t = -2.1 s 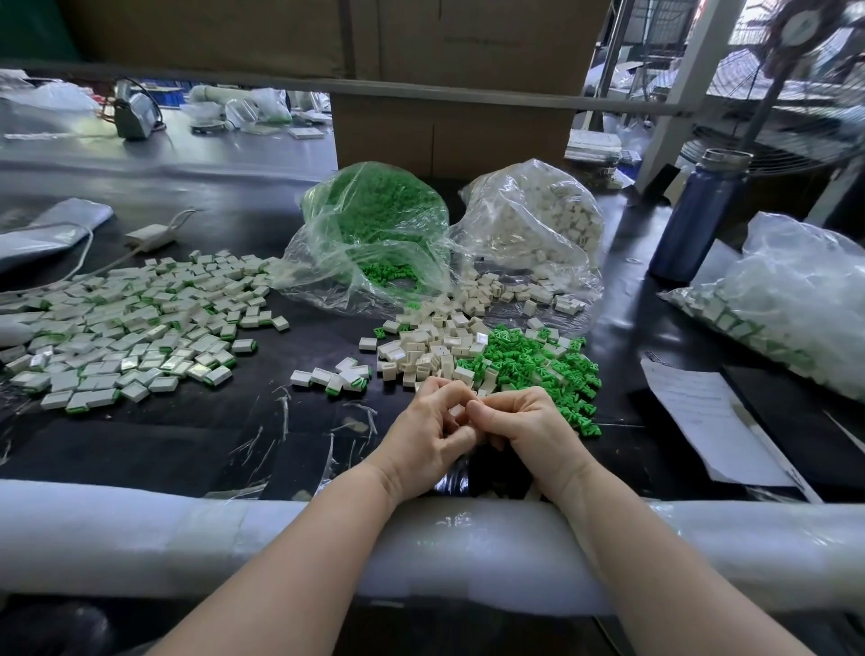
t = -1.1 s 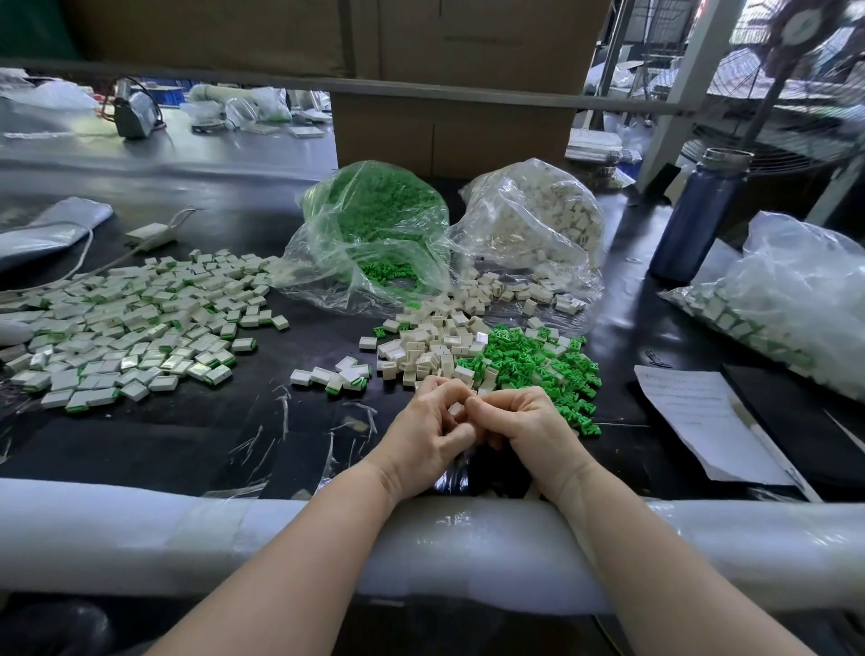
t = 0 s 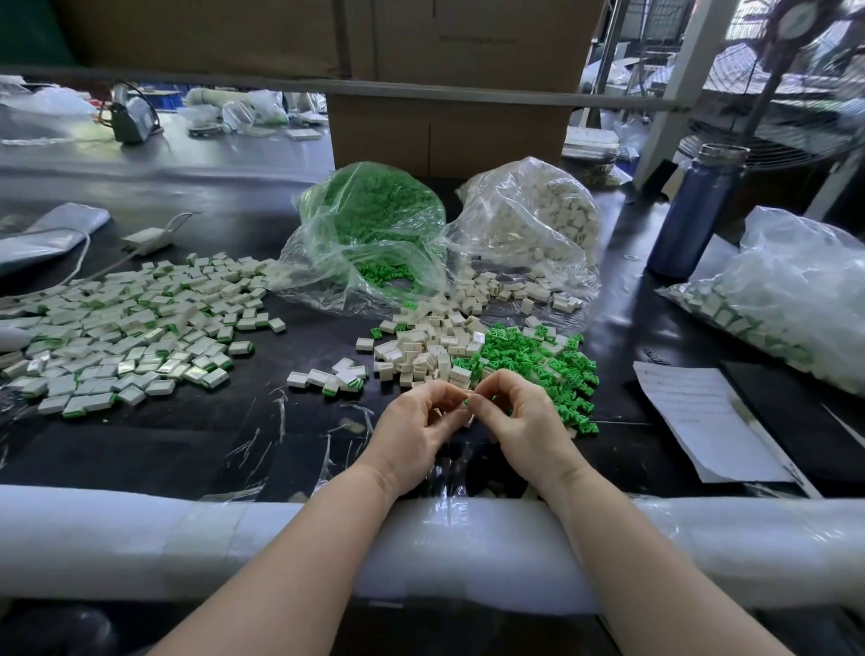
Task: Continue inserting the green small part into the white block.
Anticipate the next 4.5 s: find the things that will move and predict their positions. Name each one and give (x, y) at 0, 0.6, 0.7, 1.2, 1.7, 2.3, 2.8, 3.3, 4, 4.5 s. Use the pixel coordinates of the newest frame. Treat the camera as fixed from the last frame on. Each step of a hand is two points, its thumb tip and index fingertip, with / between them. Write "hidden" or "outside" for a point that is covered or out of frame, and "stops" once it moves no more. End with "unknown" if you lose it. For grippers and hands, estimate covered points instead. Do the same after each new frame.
white plastic block: (461, 404) (376, 373) (373, 374) (360, 377) (347, 380) stops
white plastic block: hidden (436, 420) (436, 420) (436, 420) (436, 420) (444, 417) (456, 401) (458, 407) (459, 424) (460, 404)
left hand: (472, 406)/(478, 402) (380, 370)/(381, 351) (374, 376)/(364, 357) (411, 391)/(403, 380) (426, 384)/(419, 382) (452, 410)/(446, 405) (450, 402)/(456, 390) (456, 405)/(464, 397) (461, 421)/(472, 417) (467, 418)/(475, 396)
right hand: (463, 396)/(470, 403) (484, 382)/(491, 394) (490, 380)/(498, 393) (502, 379)/(504, 389) (471, 393)/(467, 388) (479, 390)/(479, 390) (471, 398)/(471, 393) (468, 403)/(467, 400) (463, 423)/(473, 414) (469, 399)/(473, 399)

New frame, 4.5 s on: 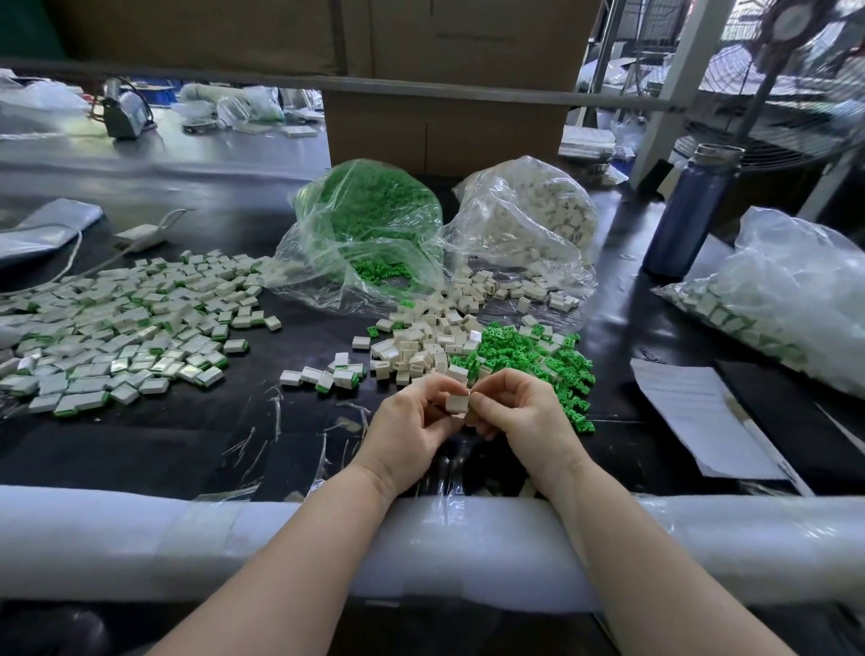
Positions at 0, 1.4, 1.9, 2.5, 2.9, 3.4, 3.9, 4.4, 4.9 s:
white plastic block: (457, 403) (458, 420) (461, 421) (454, 408) (451, 403) (447, 412) stops
left hand: (464, 417)/(472, 395) (461, 416)/(464, 412) (463, 423)/(467, 413) (454, 411)/(463, 411) (465, 404)/(471, 399) (467, 414)/(478, 406) (472, 421)/(478, 415) stops
right hand: (465, 398)/(470, 398) (462, 411)/(471, 422) (459, 418)/(468, 425) (453, 408)/(462, 417) (455, 390)/(447, 410) (450, 401)/(440, 410) (455, 404)/(443, 416) (457, 404)/(447, 420) (459, 405)/(449, 422)

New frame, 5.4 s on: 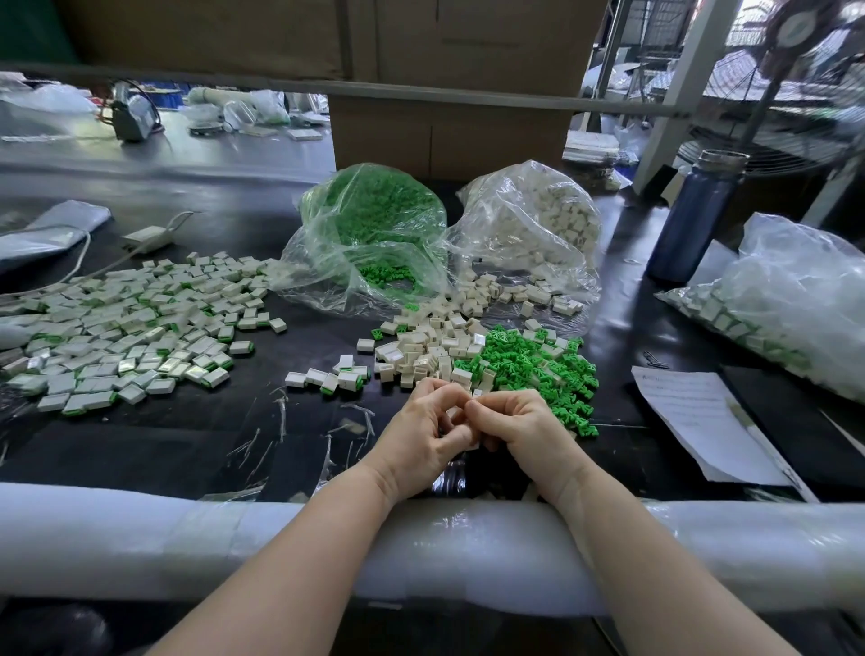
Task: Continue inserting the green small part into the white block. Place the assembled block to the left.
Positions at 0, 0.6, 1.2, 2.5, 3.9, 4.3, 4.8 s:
white plastic block: (457, 415) (457, 415) (456, 414) (459, 403) (371, 385) stops
small green insert: hidden hidden hidden (462, 406) (375, 393) stops
left hand: (473, 425)/(480, 420) (475, 429)/(482, 423) (472, 424)/(477, 419) (472, 409)/(469, 408) (469, 414)/(455, 399) (479, 422)/(470, 399) (485, 429)/(477, 411)
right hand: (459, 406)/(449, 423) (463, 408)/(450, 425) (458, 405)/(447, 421) (464, 405)/(467, 406) (491, 394)/(497, 382) (488, 392)/(493, 386) (496, 379)/(495, 380)

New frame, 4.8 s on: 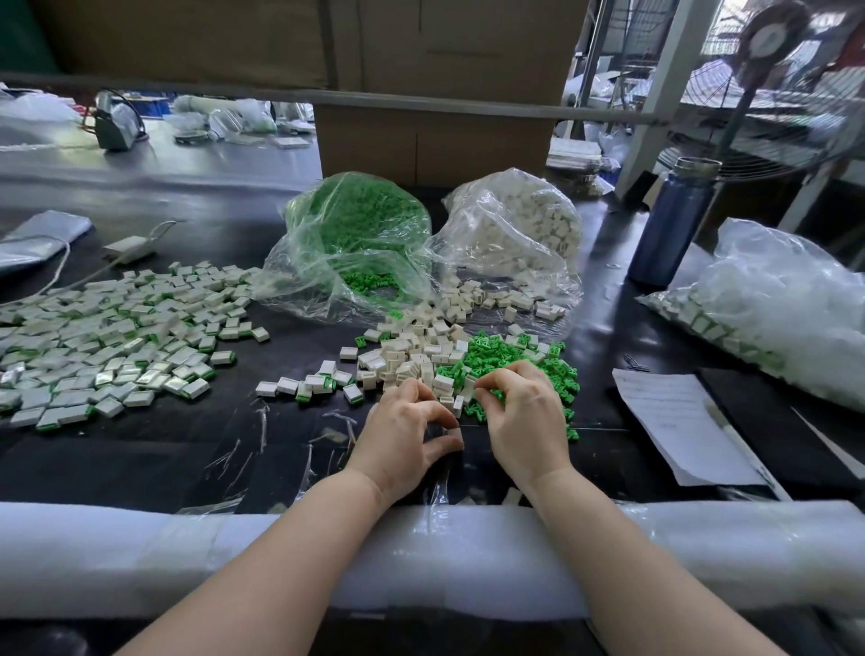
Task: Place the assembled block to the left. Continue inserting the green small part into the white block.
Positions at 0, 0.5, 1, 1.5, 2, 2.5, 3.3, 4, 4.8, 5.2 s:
small green insert: hidden hidden (467, 392) (463, 401) (458, 408) (457, 407) (461, 407) (465, 408) (454, 411) hidden
left hand: (466, 435)/(459, 417) (468, 417)/(463, 405) (460, 404)/(461, 395) (461, 420)/(463, 406) (456, 410)/(460, 404) (458, 411)/(459, 403) (459, 423)/(469, 419) (457, 408)/(466, 410) (458, 418)/(464, 413) (463, 420)/(468, 411)
right hand: (477, 385)/(477, 386) (488, 381)/(480, 379) (475, 389)/(465, 383) (467, 400)/(462, 391) (461, 409)/(457, 407) (460, 408)/(459, 407) (455, 424)/(463, 414) (462, 405)/(465, 411) (452, 412)/(458, 415) (448, 401)/(437, 411)

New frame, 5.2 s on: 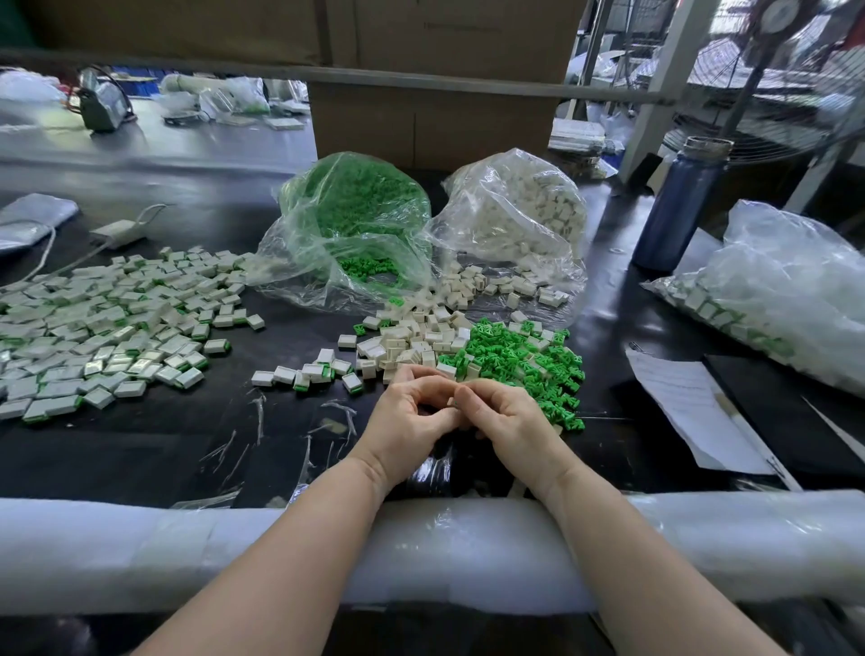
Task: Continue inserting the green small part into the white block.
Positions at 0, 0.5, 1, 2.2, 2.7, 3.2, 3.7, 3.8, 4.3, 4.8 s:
white plastic block: (451, 402) (451, 406) (452, 409) (453, 402) (453, 401) (437, 385) (371, 384) (370, 389) (351, 393) (351, 393)
small green insert: hidden hidden hidden (458, 401) (456, 401) (440, 382) hidden hidden hidden (351, 401)
left hand: (467, 410)/(471, 401) (470, 414)/(479, 401) (467, 418)/(480, 411) (468, 406)/(465, 402) (466, 405)/(464, 395) (441, 384)/(442, 368) (363, 381)/(371, 366) (357, 385)/(365, 370) (427, 385)/(425, 374) (467, 411)/(463, 403)
right hand: (451, 390)/(439, 401) (452, 398)/(443, 404) (457, 397)/(445, 418) (459, 400)/(461, 399) (453, 404)/(457, 400) (475, 381)/(479, 388) (496, 376)/(497, 385) (498, 376)/(501, 385) (497, 392)/(498, 391) (489, 384)/(484, 386)

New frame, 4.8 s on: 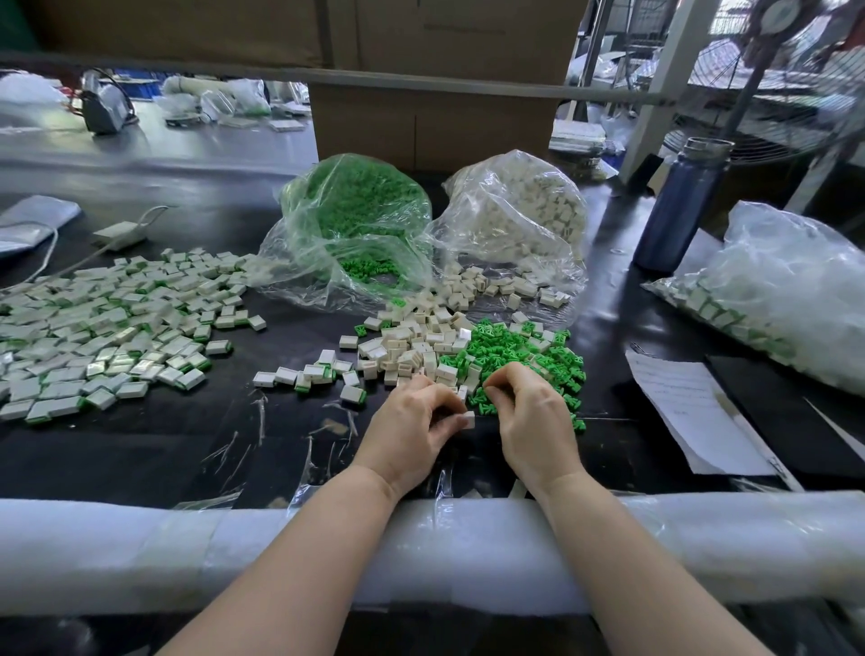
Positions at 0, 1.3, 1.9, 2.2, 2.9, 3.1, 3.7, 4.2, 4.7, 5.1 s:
white plastic block: (465, 421) (461, 405) (459, 418) (459, 423) (462, 428) (465, 409) (460, 399) (460, 414) (463, 406) (456, 401)
right hand: (490, 385)/(486, 387) (469, 396)/(473, 396) (467, 411)/(472, 400) (464, 418)/(471, 409) (464, 421)/(468, 414) (467, 405)/(469, 400) (467, 397)/(469, 403) (464, 406)/(467, 416) (463, 401)/(467, 405) (462, 389)/(465, 394)

